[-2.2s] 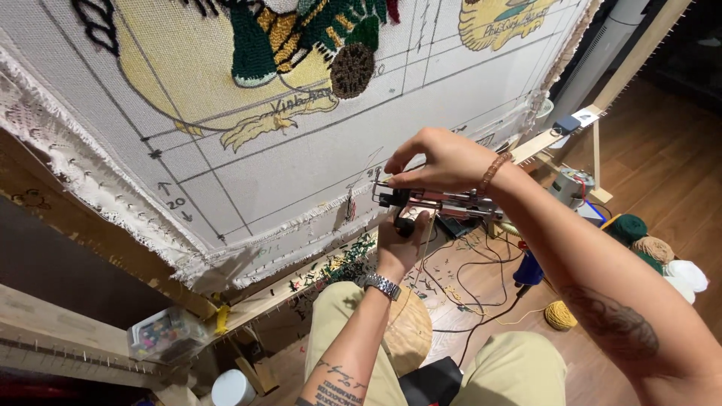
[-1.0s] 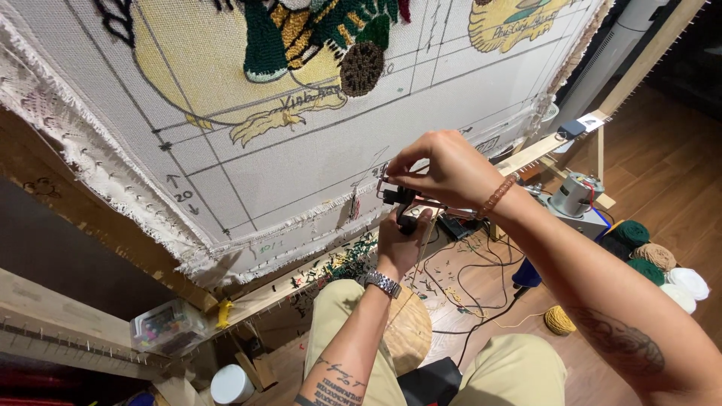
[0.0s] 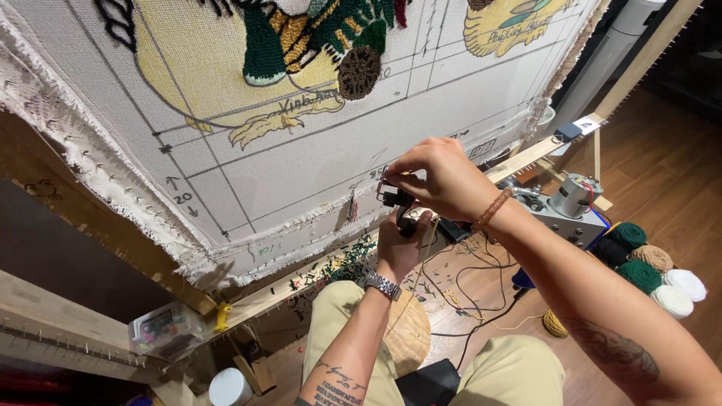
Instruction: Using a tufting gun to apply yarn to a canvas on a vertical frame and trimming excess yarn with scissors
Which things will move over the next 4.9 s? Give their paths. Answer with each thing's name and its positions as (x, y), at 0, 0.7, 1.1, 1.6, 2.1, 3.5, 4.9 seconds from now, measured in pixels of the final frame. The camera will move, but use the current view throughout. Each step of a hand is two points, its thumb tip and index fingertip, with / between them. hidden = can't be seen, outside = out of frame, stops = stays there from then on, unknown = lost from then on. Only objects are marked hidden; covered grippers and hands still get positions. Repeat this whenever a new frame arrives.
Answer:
silver and blue tufting gun: (530, 212) (480, 187) (464, 154) (483, 154) (462, 128) (438, 124) (419, 119)
left hand: (439, 217)/(426, 214) (395, 201)/(397, 196) (371, 179)/(363, 167) (385, 147)/(392, 149) (365, 124)/(374, 127) (350, 119)/(360, 120) (340, 114)/(353, 121)
right hand: (393, 183)/(389, 184) (605, 116)/(580, 111) (520, 210)/(484, 193) (492, 205)/(486, 194) (467, 182)/(466, 168) (442, 177)/(438, 163) (415, 168)/(411, 149)

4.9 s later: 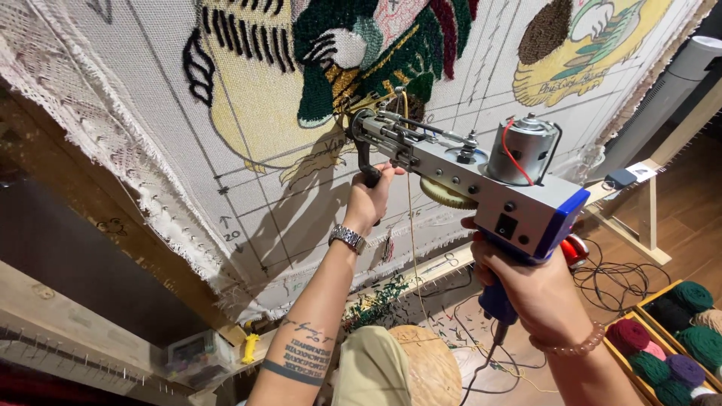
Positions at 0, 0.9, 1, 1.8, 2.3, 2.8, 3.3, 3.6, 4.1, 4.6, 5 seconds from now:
silver and blue tufting gun: (476, 184) (464, 175) (475, 180) (556, 203) (565, 202) (531, 190) (521, 191) (517, 188) (478, 175) (455, 170) (462, 166)
left hand: (390, 168)/(402, 174) (373, 162)/(387, 155) (394, 164)/(390, 151) (451, 190)/(454, 183) (369, 136)/(357, 116) (435, 185)/(419, 175) (433, 186)/(428, 192) (433, 187)/(433, 185) (420, 173)/(415, 173) (403, 163)/(395, 164) (406, 156)/(396, 159)
right hand: (476, 244)/(471, 220) (464, 229)/(465, 209) (476, 236)/(476, 216) (562, 268)/(557, 253) (564, 268)/(554, 255) (541, 262)/(527, 238) (528, 256)/(522, 236) (523, 254)/(512, 240) (481, 242)/(477, 224) (453, 233)/(455, 211) (460, 229)/(462, 208)

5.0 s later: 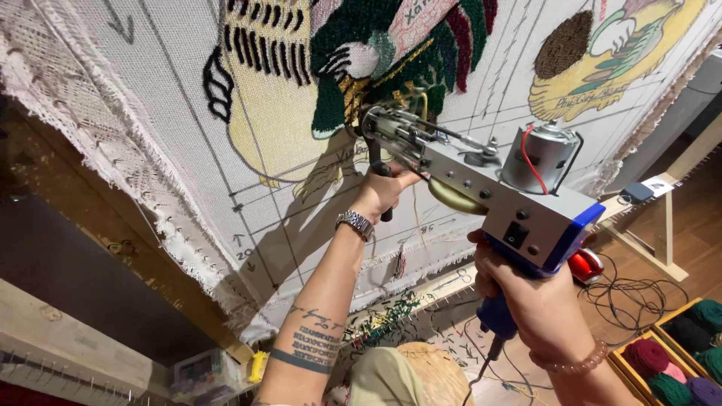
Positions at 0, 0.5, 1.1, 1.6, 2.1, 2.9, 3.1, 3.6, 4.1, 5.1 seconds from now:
silver and blue tufting gun: (485, 186) (563, 220) (565, 219) (546, 212) (489, 185) (513, 196) (550, 205) (594, 224) (615, 237) (616, 253)
left hand: (423, 173)/(412, 176) (468, 205)/(460, 215) (476, 214)/(456, 217) (465, 209)/(441, 214) (430, 182)/(423, 184) (444, 184)/(435, 189) (462, 196)/(463, 203) (492, 212)/(488, 209) (387, 144)/(371, 132) (379, 134)/(378, 131)
right hand: (487, 255)/(488, 233) (573, 303)/(571, 290) (582, 301)/(569, 269) (558, 291)/(557, 277) (496, 252)/(492, 242) (522, 264)/(509, 243) (563, 285)/(547, 263) (611, 312)/(587, 283) (617, 316)/(605, 300) (613, 331)/(599, 312)

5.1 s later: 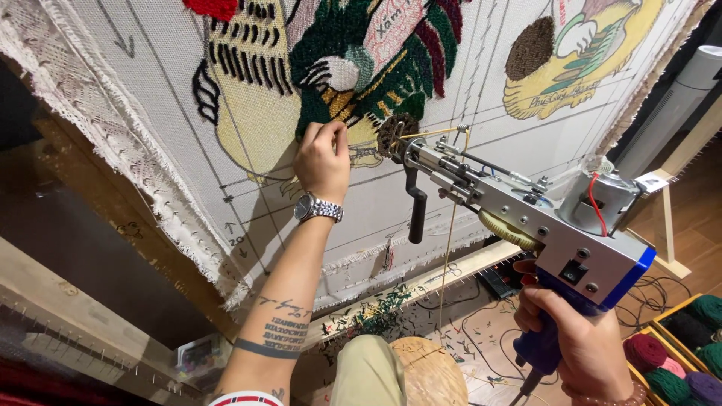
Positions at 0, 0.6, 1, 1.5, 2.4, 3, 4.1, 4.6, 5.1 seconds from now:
silver and blue tufting gun: (532, 221) (534, 223) (506, 205) (488, 193) (486, 192) (475, 187) (422, 172) (446, 180) (509, 207)
left hand: (343, 128)/(343, 126) (335, 142)/(342, 159) (415, 202)/(413, 183) (421, 190)/(419, 196) (423, 192)/(423, 190) (420, 190)/(416, 186) (381, 171)/(372, 180) (399, 175)/(395, 171) (431, 190)/(431, 191)
right hand: (529, 287)/(521, 273) (528, 291)/(537, 291) (506, 275)/(502, 263) (492, 262)/(481, 246) (490, 261)/(477, 246) (476, 254)/(471, 242) (414, 229)/(418, 216) (439, 238)/(444, 227) (504, 271)/(492, 251)

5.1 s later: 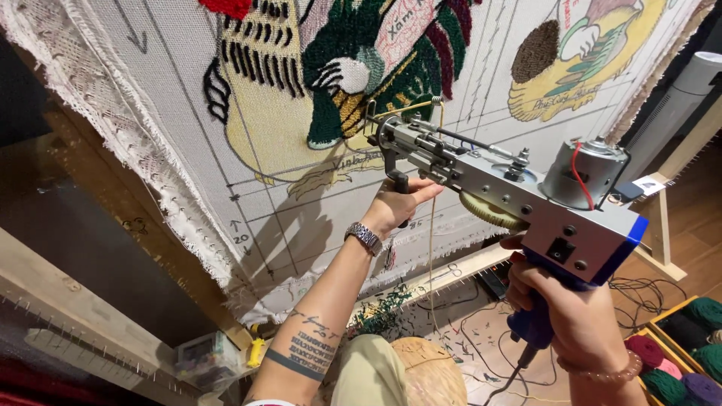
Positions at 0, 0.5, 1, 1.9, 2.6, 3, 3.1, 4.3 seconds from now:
silver and blue tufting gun: (519, 203) (504, 195) (494, 189) (445, 172) (446, 164) (487, 184) (502, 189) (478, 180)
left hand: (440, 188)/(439, 188) (437, 196)/(439, 195) (430, 199)/(430, 200) (406, 174)/(403, 171) (404, 168)/(404, 165) (430, 182)/(431, 180) (437, 185)/(434, 185) (430, 191)/(429, 185)
right hand: (517, 266)/(504, 246) (509, 257)/(499, 241) (497, 251)/(488, 237) (439, 226)/(439, 211) (440, 220)/(437, 210) (487, 247)/(477, 229) (500, 253)/(491, 235) (479, 240)/(472, 229)

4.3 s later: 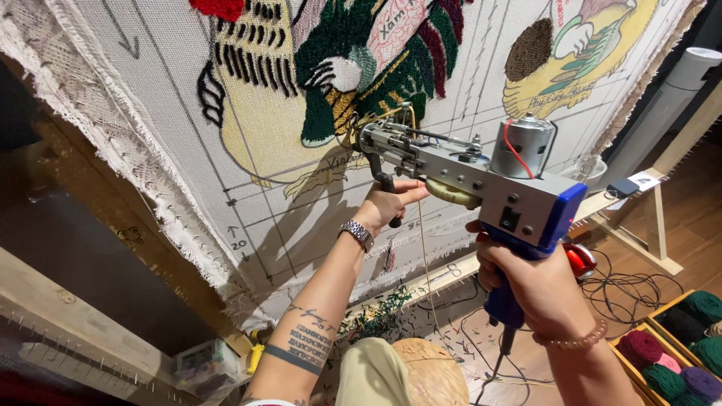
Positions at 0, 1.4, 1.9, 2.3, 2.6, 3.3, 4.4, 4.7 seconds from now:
silver and blue tufting gun: (476, 180) (504, 188) (506, 188) (494, 187) (486, 183) (440, 167) (510, 185) (528, 189)
left hand: (427, 191)/(426, 186) (439, 186)/(439, 186) (443, 196)/(443, 194) (437, 198)/(436, 196) (433, 197)/(431, 196) (407, 173)/(399, 167) (445, 184)/(441, 184) (453, 191)/(453, 187)
right hand: (480, 242)/(472, 231) (507, 255)/(493, 236) (514, 261)/(501, 244) (503, 254)/(488, 243) (494, 248)/(486, 237) (434, 218)/(436, 214) (514, 251)/(500, 236) (529, 257)/(514, 242)

